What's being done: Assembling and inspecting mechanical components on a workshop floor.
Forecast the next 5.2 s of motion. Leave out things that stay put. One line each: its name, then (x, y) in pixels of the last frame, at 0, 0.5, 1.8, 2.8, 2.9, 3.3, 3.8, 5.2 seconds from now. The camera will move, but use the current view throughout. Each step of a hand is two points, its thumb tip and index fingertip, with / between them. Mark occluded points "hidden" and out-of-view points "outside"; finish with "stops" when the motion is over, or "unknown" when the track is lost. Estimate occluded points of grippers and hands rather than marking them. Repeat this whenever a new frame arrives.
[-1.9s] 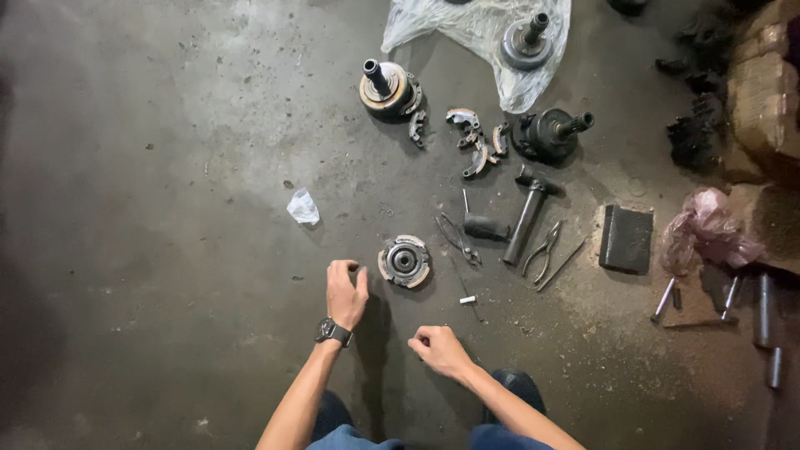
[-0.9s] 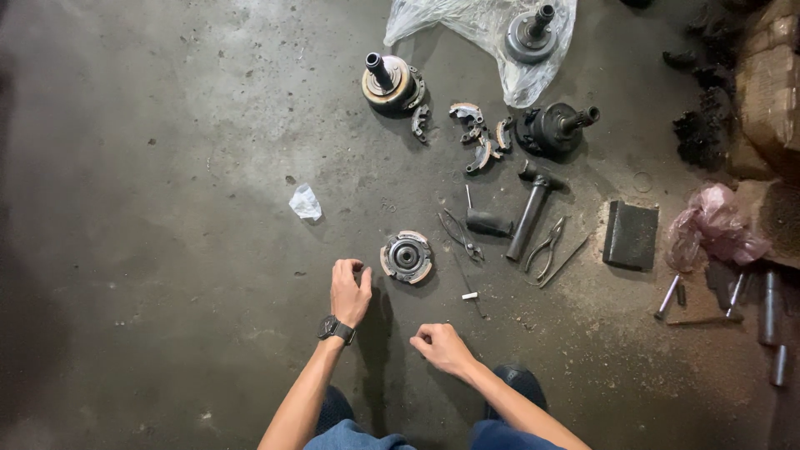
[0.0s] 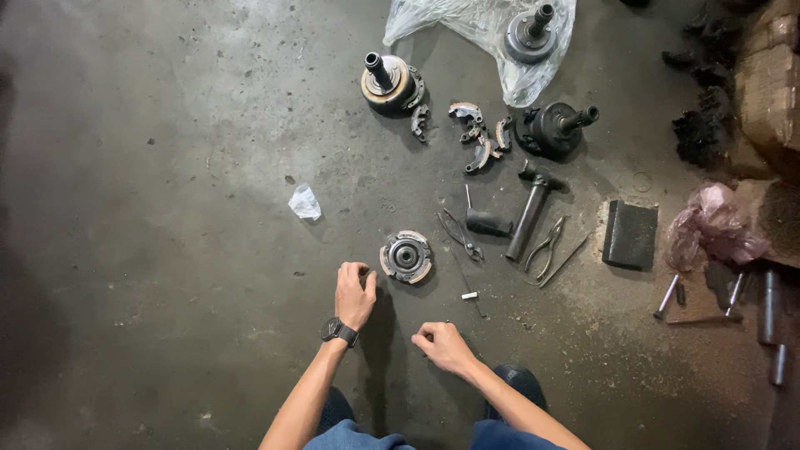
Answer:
silver-grey clutch drum with shaft: (531, 36) (531, 36) (531, 36) outside outside (530, 6) (526, 19) (526, 19)
left hand: (372, 274)/(364, 270) (375, 276)/(366, 271) (345, 167)/(326, 132) (363, 168)/(338, 122) (363, 164)/(338, 119) (361, 165)/(337, 119) (354, 166)/(338, 125) (354, 159)/(336, 117)
right hand: (415, 339)/(420, 340) (415, 339)/(420, 340) (561, 123)/(562, 120) outside outside outside outside (374, 55)/(386, 45)

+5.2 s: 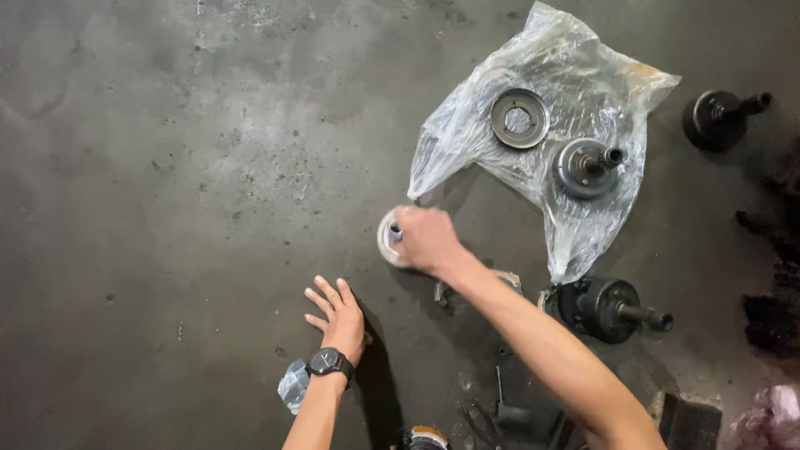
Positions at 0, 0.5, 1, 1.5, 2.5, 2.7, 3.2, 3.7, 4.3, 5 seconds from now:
brass-toned clutch drum with shaft: (405, 236) (498, 168) (407, 218) stops
hammer with metal handle: (578, 407) (578, 407) (578, 407) (571, 396) (601, 439) stops
dark combination pliers: (481, 425) (481, 425) (481, 425) (481, 425) (473, 415) (494, 415) (541, 417) stops
short black cylinder: (520, 416) (520, 416) (520, 416) (520, 416) outside (559, 432) stops
left hand: (359, 332)/(336, 281) (366, 348)/(331, 291) (361, 355)/(328, 298) (359, 342)/(322, 280) outside outside outside outside outside outside
right hand: (386, 239)/(401, 223) (518, 173)/(532, 164) (431, 235)/(462, 184) (565, 374)/(592, 381) outside/(508, 443) (500, 449)/(513, 436) outside outside outside outside

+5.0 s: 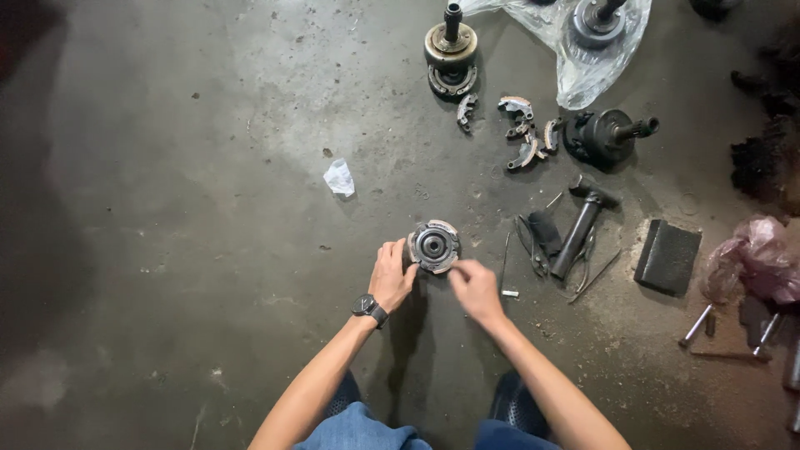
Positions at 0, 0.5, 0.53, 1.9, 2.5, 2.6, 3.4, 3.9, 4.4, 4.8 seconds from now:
thin silver retaining ring with three tabs: (434, 245) (438, 246) (437, 246) (435, 253) (436, 262) (435, 278) (406, 294) (402, 281) (380, 212) (422, 194)
left hand: (414, 265)/(404, 237) (416, 265)/(419, 265) (417, 267)/(420, 266) (424, 273)/(425, 274) (422, 285)/(422, 283) (418, 298)/(418, 291) (388, 309)/(390, 305) (383, 298)/(387, 293) (367, 229)/(366, 226) (410, 206)/(408, 205)
right hand: (451, 276)/(455, 257) (468, 249)/(463, 245) (468, 249)/(463, 245) (463, 252)/(463, 251) (465, 262)/(464, 261) (464, 279)/(462, 279) (450, 322)/(448, 320) (449, 319)/(446, 317) (443, 311)/(440, 310) (437, 311)/(435, 310)

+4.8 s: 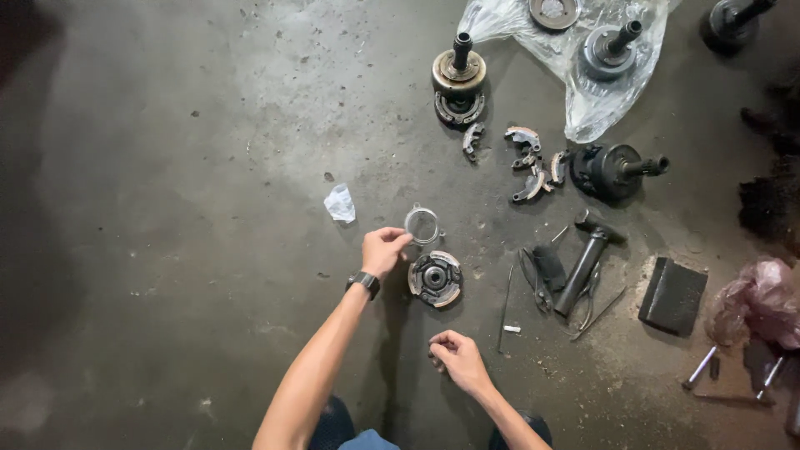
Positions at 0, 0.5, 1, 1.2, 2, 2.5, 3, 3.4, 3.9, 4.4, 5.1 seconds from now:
three-shoe centrifugal clutch assembly: (435, 278) (435, 278) (440, 273) (420, 271) (286, 274) (339, 275) (347, 280) (378, 272) (443, 265) (433, 273) (433, 273)
thin metal pick rod: (505, 306) (505, 306) (505, 306) (505, 306) (505, 306) (505, 306) (463, 304) (469, 309) (505, 279) (502, 299) (502, 299)
left hand: (409, 235)/(406, 234) (400, 232)/(397, 228) (440, 303)/(448, 247) (427, 302)/(417, 243) (243, 284)/(281, 254) (312, 278)/(338, 257) (326, 281)/(348, 272) (395, 290)/(373, 245) (439, 294)/(455, 246) (458, 286)/(463, 254) (390, 290)/(384, 263)
right hand: (434, 347)/(431, 345) (431, 349)/(429, 348) (436, 389)/(440, 380) (438, 388)/(443, 367) (515, 299)/(515, 294) (543, 295)/(552, 289) (468, 313)/(476, 313) (469, 316)/(478, 315) (496, 301)/(506, 299) (479, 276)/(440, 283) (538, 272)/(519, 278)

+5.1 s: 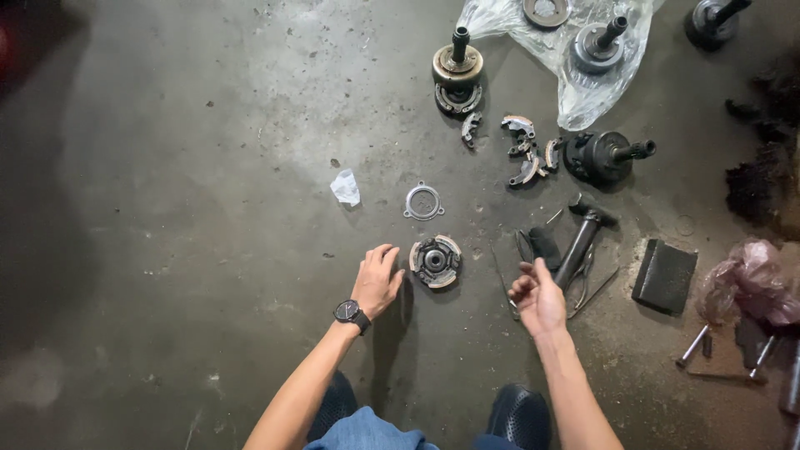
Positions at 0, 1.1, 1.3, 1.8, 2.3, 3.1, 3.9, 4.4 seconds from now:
thin silver retaining ring with three tabs: (422, 201) (427, 200) (429, 203) (438, 264) stops
left hand: (400, 274)/(395, 249) (428, 280)/(417, 237) (428, 281)/(416, 238) (405, 264)/(413, 257) (417, 273)/(418, 270) (425, 276)/(423, 279) stops
right hand: (542, 260)/(523, 266) (435, 192)/(445, 186) (438, 193)/(446, 187) (459, 268)/(459, 260) (459, 275)/(458, 274) (448, 279)/(451, 284) (469, 266)/(468, 267) (470, 267)/(469, 269)

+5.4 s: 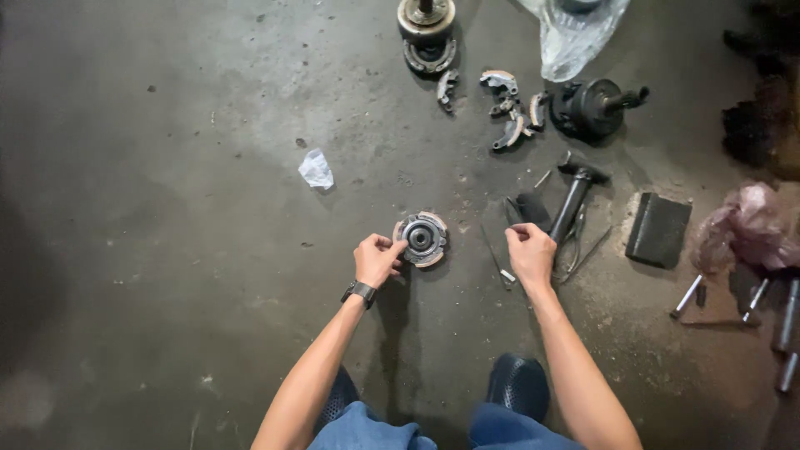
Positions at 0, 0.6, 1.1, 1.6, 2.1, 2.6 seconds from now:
dark combination pliers: (514, 214) (514, 214) (511, 230) (468, 251) (466, 247) (492, 237)
left hand: (404, 242)/(393, 246) (400, 243)/(389, 250) (401, 242)/(389, 250) (404, 239)/(392, 246) (407, 236)/(393, 242) (358, 223)/(357, 226)
right hand: (509, 229)/(515, 226) (518, 214)/(533, 207) (507, 245)/(525, 246) (468, 242)/(462, 239) (454, 240)/(454, 249) (517, 233)/(534, 213)

